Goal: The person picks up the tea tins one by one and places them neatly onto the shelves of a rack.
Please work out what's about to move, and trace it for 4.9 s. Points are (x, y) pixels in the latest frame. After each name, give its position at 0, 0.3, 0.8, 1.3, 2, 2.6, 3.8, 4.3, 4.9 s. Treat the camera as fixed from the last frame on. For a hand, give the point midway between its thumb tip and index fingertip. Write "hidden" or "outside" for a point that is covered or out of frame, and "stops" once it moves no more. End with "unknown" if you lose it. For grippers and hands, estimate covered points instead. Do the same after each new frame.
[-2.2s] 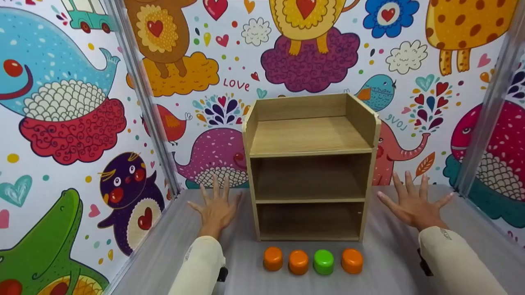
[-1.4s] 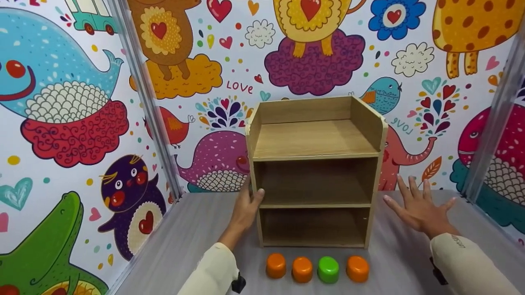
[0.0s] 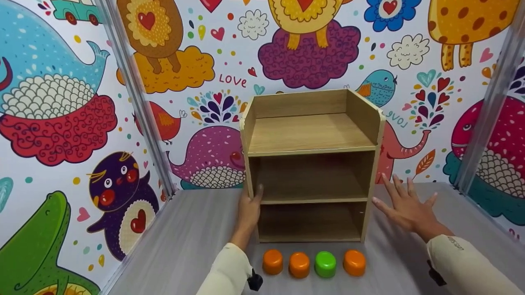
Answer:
right hand: (379, 193) (374, 195) (375, 203) (370, 220) (362, 241) (350, 251) (343, 262) (343, 264) (345, 267)

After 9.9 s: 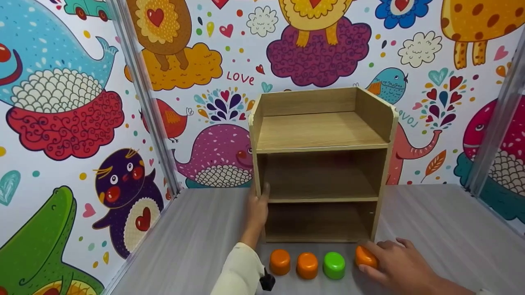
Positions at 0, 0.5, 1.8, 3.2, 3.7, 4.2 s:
orange tea tin: (367, 257) (366, 254) (363, 245) (372, 223) (374, 213) (379, 203)
right hand: (357, 263) (356, 260) (352, 249) (361, 225) (364, 216) (366, 205)

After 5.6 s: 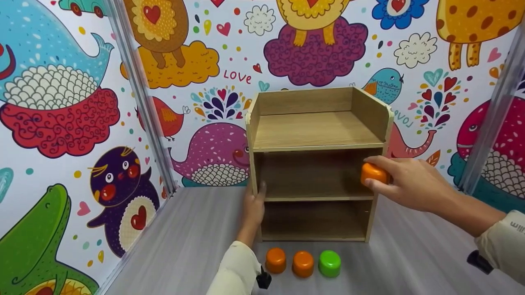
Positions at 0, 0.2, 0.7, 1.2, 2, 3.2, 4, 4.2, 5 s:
orange tea tin: (375, 175) (374, 172) (373, 164) (375, 154) (371, 139) (363, 131) (355, 129) stops
right hand: (364, 177) (363, 174) (362, 165) (363, 155) (360, 140) (352, 131) (346, 130) stops

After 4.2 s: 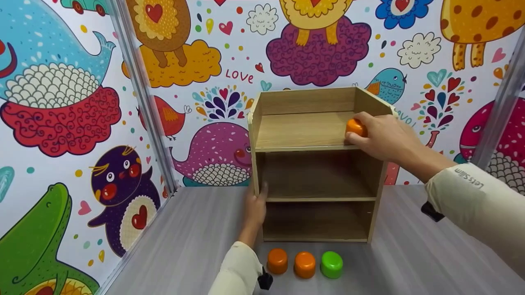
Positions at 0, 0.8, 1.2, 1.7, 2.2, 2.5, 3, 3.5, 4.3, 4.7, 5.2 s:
right hand: (349, 132) (348, 131) (348, 131) (348, 133) (349, 134) (349, 134) (349, 132) (354, 126) (363, 127) (357, 147) (345, 171)

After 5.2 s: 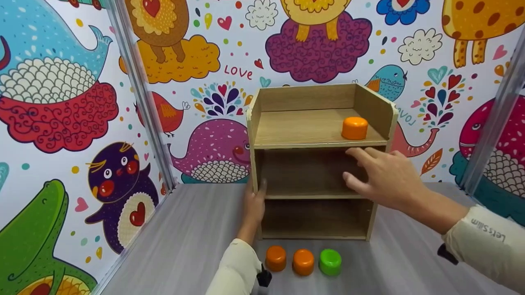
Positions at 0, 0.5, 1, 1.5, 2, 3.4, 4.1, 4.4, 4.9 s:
right hand: (345, 168) (336, 195) (327, 216) (324, 227) (321, 237) (323, 257) (323, 265) stops

